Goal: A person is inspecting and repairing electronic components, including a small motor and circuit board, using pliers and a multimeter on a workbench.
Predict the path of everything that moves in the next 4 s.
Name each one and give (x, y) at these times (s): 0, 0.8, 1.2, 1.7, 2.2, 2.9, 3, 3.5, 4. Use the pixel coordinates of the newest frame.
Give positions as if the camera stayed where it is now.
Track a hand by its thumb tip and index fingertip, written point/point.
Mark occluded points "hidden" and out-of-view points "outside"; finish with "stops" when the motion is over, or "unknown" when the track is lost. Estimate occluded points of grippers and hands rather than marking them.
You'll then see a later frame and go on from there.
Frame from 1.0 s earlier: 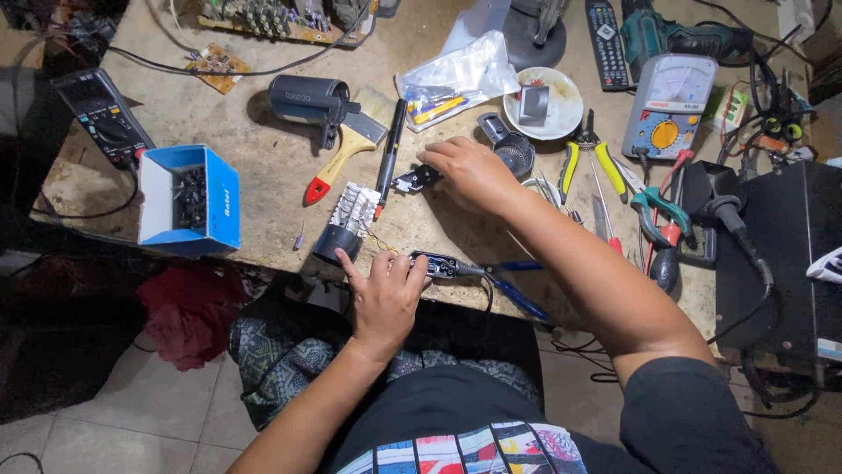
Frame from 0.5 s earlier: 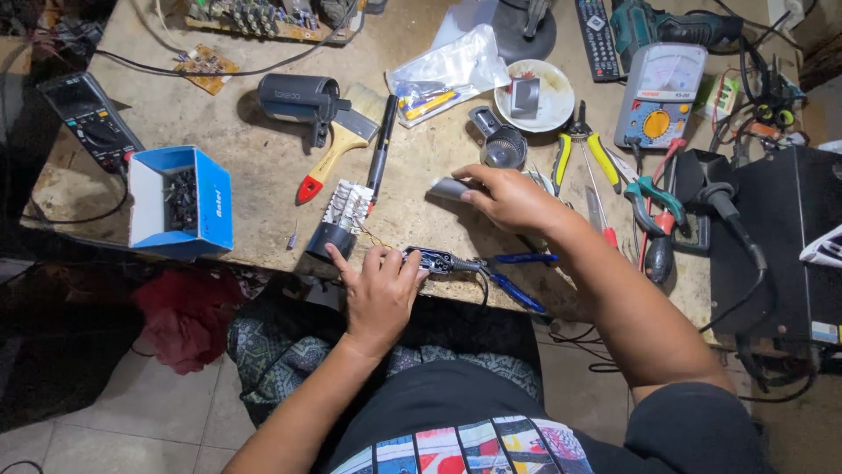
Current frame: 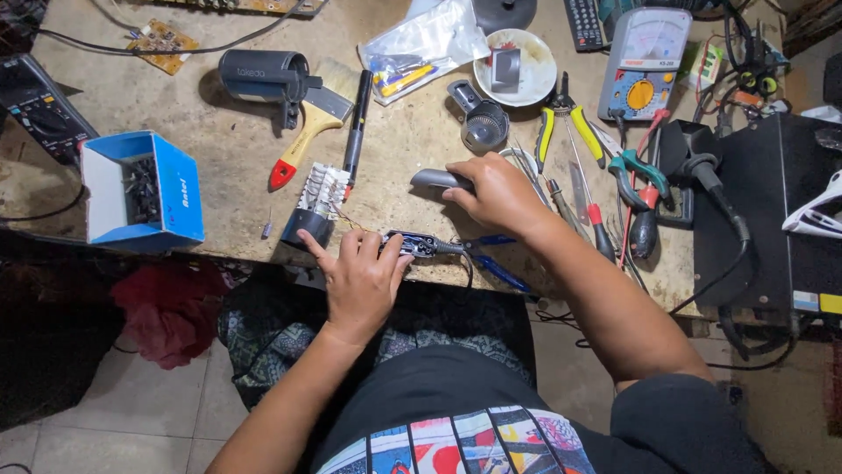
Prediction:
gray hair dryer handle cover: (439, 180) (404, 244) (397, 244) (402, 245) (411, 245) (412, 244) (411, 243) (410, 234) (409, 228)
opened hair dryer body with heating element: (408, 244) (383, 254) (382, 256) (391, 255) (404, 255) stops
left hand: (407, 257)/(398, 239) (398, 271)/(366, 216) (387, 268)/(368, 216) (386, 259)/(388, 229) (387, 255)/(387, 232) (388, 260)/(394, 232) (390, 260)/(394, 231) (391, 249)/(389, 226) (393, 238)/(383, 227)
right hand: (449, 194)/(450, 170) (410, 263)/(408, 235) (410, 262)/(408, 237) (412, 262)/(411, 237) (445, 259)/(446, 247) stops

